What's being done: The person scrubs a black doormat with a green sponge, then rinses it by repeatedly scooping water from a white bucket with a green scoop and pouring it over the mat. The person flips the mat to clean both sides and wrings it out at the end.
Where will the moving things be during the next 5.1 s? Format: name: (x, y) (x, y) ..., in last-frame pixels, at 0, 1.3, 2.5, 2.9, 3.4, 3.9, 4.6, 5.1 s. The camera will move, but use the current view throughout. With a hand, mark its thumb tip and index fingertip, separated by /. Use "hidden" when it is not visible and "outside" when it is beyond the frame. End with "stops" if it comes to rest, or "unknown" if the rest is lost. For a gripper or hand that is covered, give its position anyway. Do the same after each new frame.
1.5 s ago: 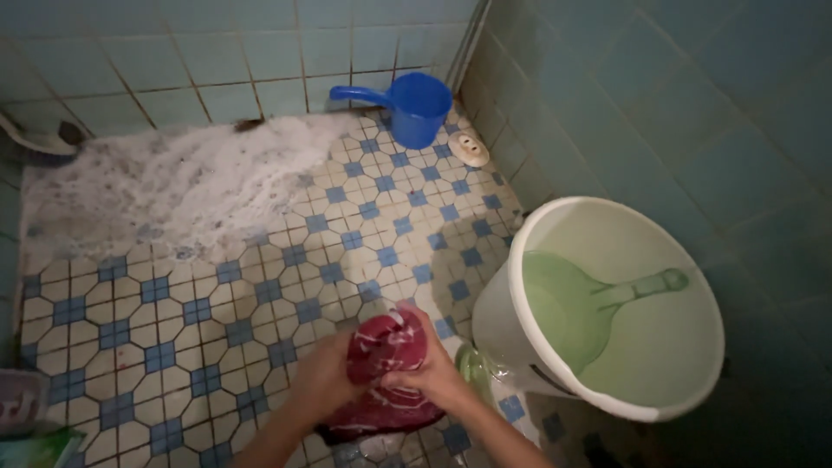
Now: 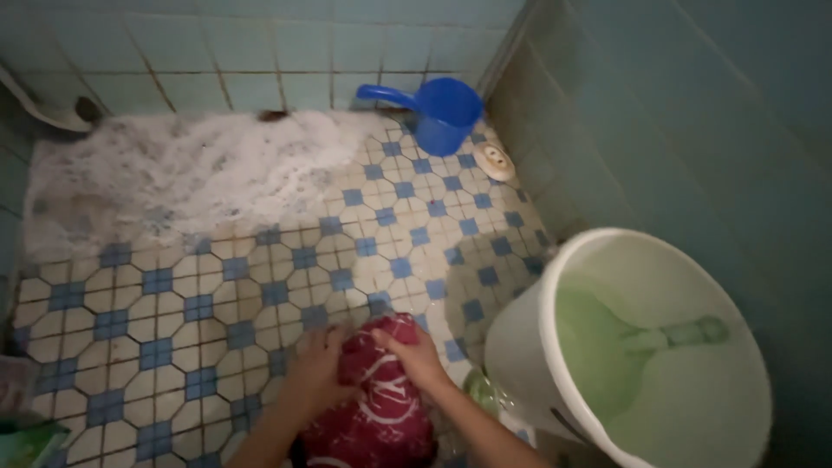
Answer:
red patterned doormat with black backing: (377, 396) (370, 411) (380, 365) (388, 390) (372, 384) (371, 386) (376, 370) (376, 370)
left hand: (358, 394)/(347, 325) (366, 410)/(368, 348) (374, 391)/(363, 373) (409, 408)/(393, 358) (402, 409)/(389, 383) (380, 384)/(362, 315) (378, 401)/(384, 382) (375, 408)/(381, 380)
right hand: (377, 331)/(380, 325) (382, 376)/(393, 360) outside/(440, 457) (425, 466)/(435, 435) (445, 396)/(450, 337) (460, 408)/(471, 389) (613, 350)/(634, 304) (639, 378)/(633, 387)

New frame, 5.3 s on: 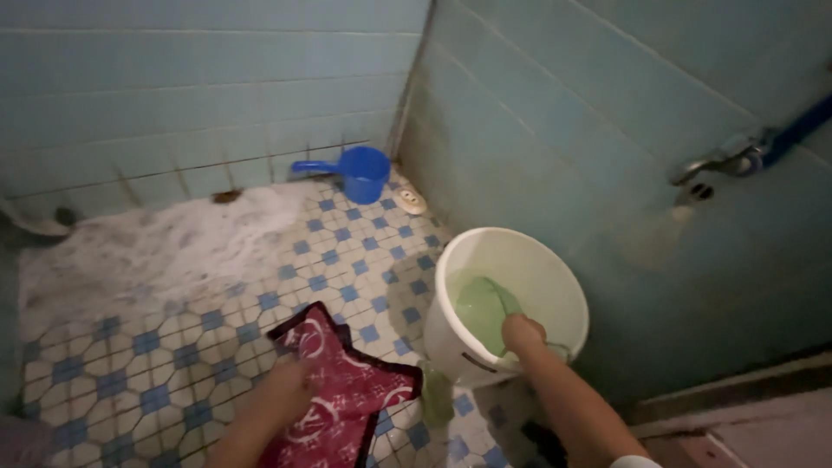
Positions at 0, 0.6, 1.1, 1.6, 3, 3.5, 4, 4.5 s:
translucent green water scoop: (487, 312) (495, 269) (421, 297) (381, 324) (395, 353) (406, 315) (504, 282) (493, 292)
left hand: (310, 382)/(315, 369) (311, 370)/(308, 364) (296, 363)/(290, 356) (280, 368)/(278, 364) (282, 390)/(283, 389) (301, 396)/(299, 387) stops
right hand: (512, 338)/(515, 331) (504, 294)/(512, 307) (441, 336)/(452, 352) (394, 363)/(400, 377) (414, 404)/(422, 409) (428, 364)/(447, 342) (492, 321)/(489, 321) (508, 319)/(508, 324)

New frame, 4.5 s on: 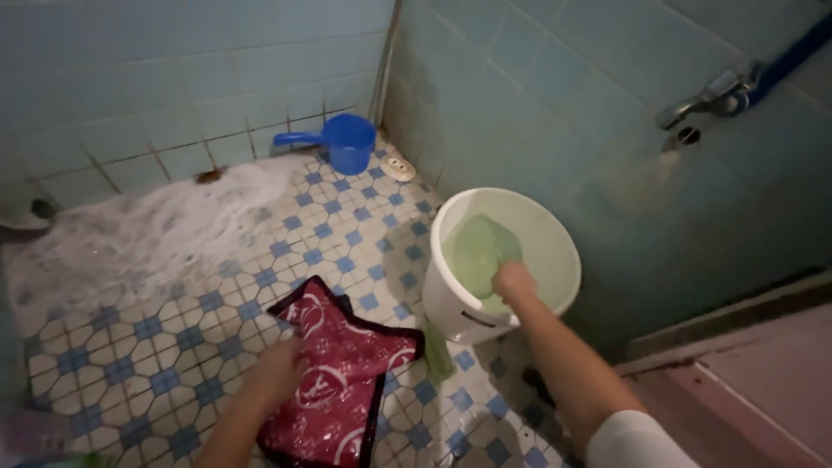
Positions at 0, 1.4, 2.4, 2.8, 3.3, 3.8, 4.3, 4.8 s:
translucent green water scoop: (486, 254) (348, 261) (279, 280) (271, 258) (266, 264) (355, 236) (490, 240) (499, 266)
left hand: (304, 360)/(298, 352) (319, 306)/(333, 308) (252, 322)/(218, 302) (238, 304)/(181, 268) (253, 306)/(205, 275) (327, 301)/(288, 299) (315, 315)/(320, 315) (296, 327)/(297, 326)
right hand: (501, 279)/(502, 284) (358, 309)/(367, 319) (304, 335)/(300, 332) (306, 292)/(300, 299) (299, 320)/(278, 311) (370, 285)/(368, 287) (471, 259)/(468, 257) (429, 327)/(425, 333)

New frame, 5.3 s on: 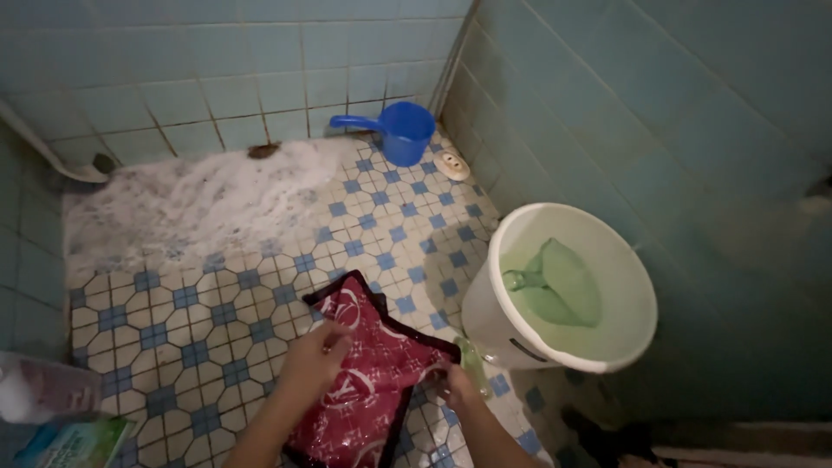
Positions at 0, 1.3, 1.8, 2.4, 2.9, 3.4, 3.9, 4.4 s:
red patterned doormat with black backing: (364, 377) (380, 434) (418, 458) (407, 404) (400, 407) (406, 406) (377, 429) (393, 403)
left hand: (346, 339)/(346, 333) (421, 365)/(371, 263) (454, 364)/(437, 327) (368, 340)/(365, 321) (427, 399)/(400, 298) (474, 452)/(399, 339) (356, 334)/(347, 307) (412, 359)/(382, 303)
right hand: (436, 363)/(428, 366) (410, 321)/(408, 318) (459, 374)/(457, 344) (456, 308)/(458, 299) (440, 276)/(432, 280) (458, 269)/(447, 265) (488, 300)/(513, 234) (440, 282)/(445, 295)

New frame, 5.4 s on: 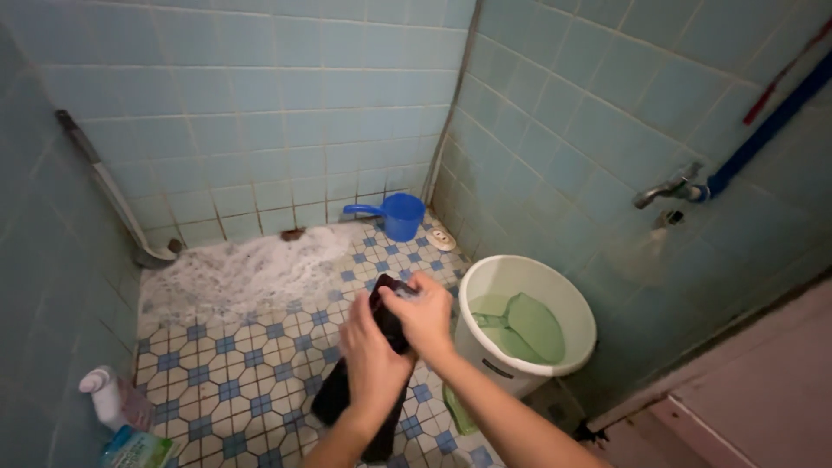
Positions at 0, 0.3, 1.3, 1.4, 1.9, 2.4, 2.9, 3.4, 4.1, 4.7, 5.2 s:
red patterned doormat with black backing: (374, 367) (393, 370) (398, 386) (401, 386) (391, 377) (383, 379) (420, 338) (406, 348) (396, 342) (388, 324) (389, 319)
left hand: (416, 337)/(360, 293) (419, 327)/(397, 304) (423, 329)/(415, 318) (424, 333)/(416, 320) (422, 327)/(414, 311) (410, 321)/(402, 306) (428, 397)/(394, 296) (433, 372)/(420, 352) (417, 351)/(410, 330) (407, 322)/(403, 314) (398, 309)/(394, 302)
right hand: (381, 291)/(407, 300) (384, 305)/(401, 307) (387, 301)/(399, 295) (387, 303)/(401, 292) (394, 384)/(378, 355) (373, 363)/(372, 343) (419, 324)/(412, 296) (390, 321)/(395, 301) (405, 333)/(422, 287) (390, 390)/(384, 359) (390, 367)/(390, 352)

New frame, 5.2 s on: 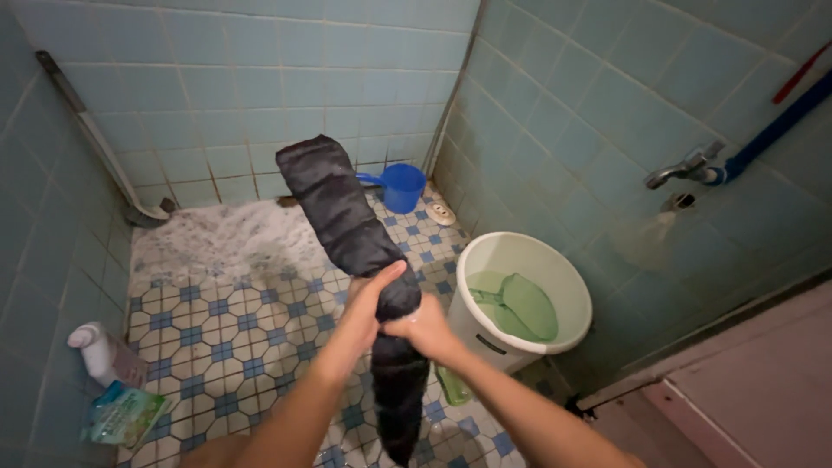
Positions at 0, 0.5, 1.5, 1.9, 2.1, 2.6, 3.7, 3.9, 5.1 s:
red patterned doormat with black backing: (387, 279) (385, 259) (355, 258) (364, 257) (366, 253) (356, 238) (386, 234) (382, 237) (348, 263)
left hand: (396, 269)/(393, 262) (434, 360)/(432, 315) (407, 290)/(397, 274) (416, 289)/(420, 274) (416, 279)/(409, 267) (402, 256)/(396, 251) (427, 299)/(410, 299) (428, 300)/(409, 286) (410, 276)/(396, 275)
right hand: (386, 326)/(387, 312) (388, 312)/(389, 291) (408, 347)/(401, 281) (380, 347)/(374, 302) (373, 331)/(380, 297) (377, 302)/(392, 291) (382, 270)/(399, 254) (386, 274)/(398, 249) (402, 278)/(385, 282)

